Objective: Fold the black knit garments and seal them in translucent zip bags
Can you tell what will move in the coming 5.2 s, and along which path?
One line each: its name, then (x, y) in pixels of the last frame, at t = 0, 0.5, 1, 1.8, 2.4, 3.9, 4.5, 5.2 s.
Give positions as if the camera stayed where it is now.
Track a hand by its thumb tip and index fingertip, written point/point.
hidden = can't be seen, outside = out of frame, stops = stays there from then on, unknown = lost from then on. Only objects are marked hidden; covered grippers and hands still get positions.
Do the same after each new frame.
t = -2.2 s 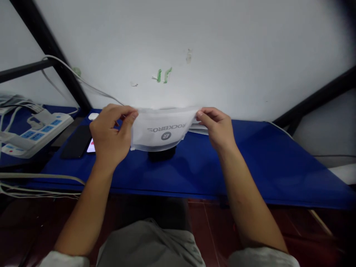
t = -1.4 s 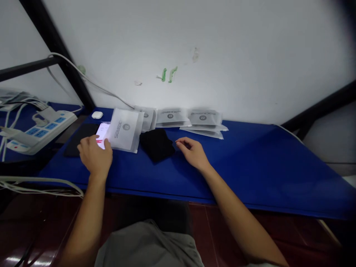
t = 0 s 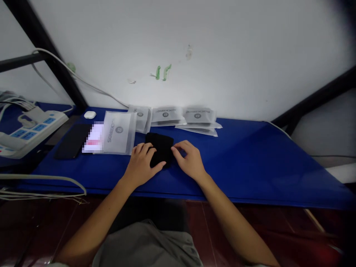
black knit garment: (160, 149) (162, 148) (165, 147) (166, 148) (167, 150) (163, 154) (160, 169) (160, 154)
left hand: (163, 162)/(157, 151) (160, 161)/(164, 154) (165, 163)/(169, 153) (151, 153)/(152, 149) (144, 150)/(146, 148) (151, 169)/(153, 168) (126, 148)/(127, 149) (138, 180)/(140, 182)
right hand: (172, 148)/(171, 150) (169, 148)/(167, 145) (173, 156)/(171, 148) (181, 149)/(176, 151) (190, 155)/(187, 154) (181, 178)/(178, 177) (187, 160)/(187, 155) (188, 163)/(189, 161)

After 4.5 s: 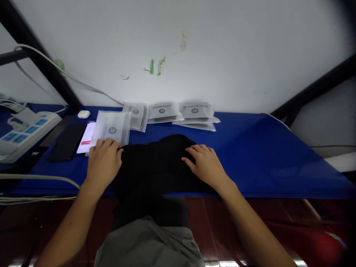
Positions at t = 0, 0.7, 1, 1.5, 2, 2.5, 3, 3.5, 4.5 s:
black knit garment: (155, 168) (155, 152) (154, 157) (155, 160) (156, 156) (158, 155) (158, 155) (158, 156) (157, 150)
left hand: (121, 147)/(123, 149) (135, 179)/(137, 181) (138, 200)/(143, 192) (141, 175)/(140, 169) (148, 153)/(138, 138) (149, 149)/(141, 134) (143, 195)/(147, 171) (123, 192)/(135, 181) (127, 150)/(129, 144)
right hand: (184, 156)/(184, 151) (186, 160)/(187, 157) (170, 172)/(168, 154) (174, 175)/(176, 175) (174, 154)/(177, 139) (176, 154)/(179, 140) (170, 188)/(166, 167) (177, 182)/(171, 175) (177, 150)/(176, 144)

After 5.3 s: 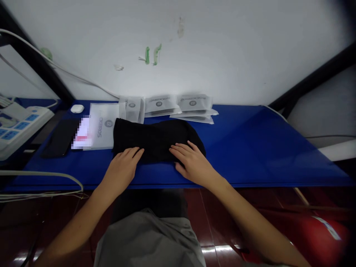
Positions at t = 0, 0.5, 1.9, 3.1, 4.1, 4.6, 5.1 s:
black knit garment: (157, 141) (157, 138) (153, 145) (148, 147) (151, 145) (161, 145) (159, 146)
left hand: (133, 161)/(144, 150) (127, 156)/(136, 149) (137, 148)/(137, 136) (114, 147)/(99, 140) (119, 138)/(116, 134) (156, 149)/(152, 136) (140, 147)/(128, 148)
right hand: (175, 161)/(167, 150) (185, 154)/(172, 150) (166, 131)/(165, 125) (173, 147)/(173, 139) (171, 149)/(169, 139) (174, 147)/(171, 137) (176, 146)/(172, 137)

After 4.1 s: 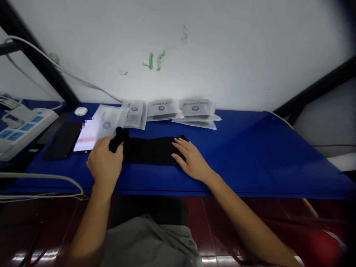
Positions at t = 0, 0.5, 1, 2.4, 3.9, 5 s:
black knit garment: (152, 150) (162, 150) (160, 151) (181, 151) (173, 154) (172, 154)
left hand: (120, 142)/(117, 137) (157, 154)/(153, 141) (141, 152)/(128, 151) (168, 150)/(171, 142) (134, 152)/(138, 148) (109, 137)/(111, 135)
right hand: (172, 155)/(170, 144) (175, 153)/(172, 142) (177, 152)/(173, 142) (195, 143)/(187, 134) (170, 157)/(168, 141) unknown

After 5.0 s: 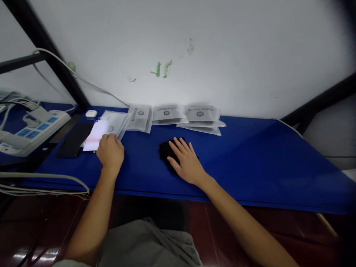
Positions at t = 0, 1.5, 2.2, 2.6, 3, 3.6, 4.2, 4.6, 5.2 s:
translucent zip bag: (109, 128) (142, 131) (151, 138) (147, 140) (147, 141) (145, 139) (143, 138) (142, 138) (143, 143)
black knit garment: (174, 154) (174, 154) (177, 168) (175, 170) (174, 177) (168, 175) (167, 173) (166, 172) (159, 172)
left hand: (116, 138)/(118, 137) (140, 143)/(145, 144) (151, 150)/(153, 149) (149, 153)/(152, 151) (149, 154)/(152, 152) (148, 152)/(151, 150) (147, 151)/(149, 149) (142, 150)/(147, 148) (147, 153)/(151, 152)

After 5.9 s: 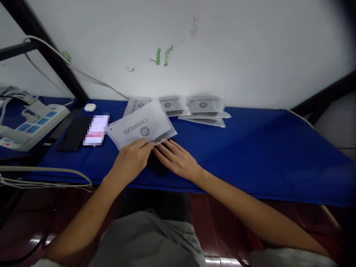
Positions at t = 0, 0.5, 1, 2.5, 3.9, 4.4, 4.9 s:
translucent zip bag: (143, 128) (136, 124) (134, 125) (123, 127) (124, 138) (150, 130) (150, 132)
black knit garment: (160, 157) (154, 149) (148, 152) (139, 147) hidden (152, 135) (150, 133)
left hand: (150, 147)/(156, 145) (138, 147)/(146, 139) (131, 141)/(136, 139) (123, 148)/(126, 146) (143, 152)/(151, 150) (142, 152)/(149, 150) (139, 154)/(147, 150)
right hand: (162, 157)/(152, 152) (159, 146)/(146, 138) (153, 150)/(143, 143) (147, 144)/(131, 137) unknown

